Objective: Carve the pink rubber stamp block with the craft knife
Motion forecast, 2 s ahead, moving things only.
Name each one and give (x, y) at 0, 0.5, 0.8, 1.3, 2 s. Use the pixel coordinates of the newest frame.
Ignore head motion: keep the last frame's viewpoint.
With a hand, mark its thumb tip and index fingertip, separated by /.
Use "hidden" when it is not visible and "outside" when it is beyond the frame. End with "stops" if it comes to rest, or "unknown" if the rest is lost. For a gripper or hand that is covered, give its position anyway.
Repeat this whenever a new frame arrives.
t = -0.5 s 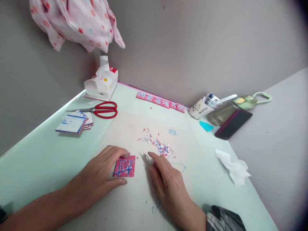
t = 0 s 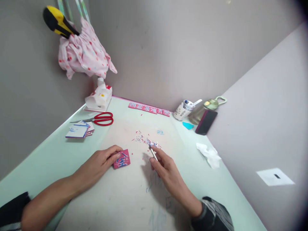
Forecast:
pink carved stamp block: (121, 159) (122, 160) (120, 158) (125, 108) (121, 102)
silver craft knife: (154, 153) (162, 153) (163, 150) (166, 153) (166, 153)
left hand: (122, 151)/(124, 156) (119, 171)/(124, 153) (116, 162)/(120, 145) (125, 107)/(125, 103) (123, 102)/(122, 99)
right hand: (150, 157)/(147, 150) (157, 158)/(155, 155) (158, 153)/(157, 153) (161, 159)/(158, 158) (162, 156)/(159, 160)

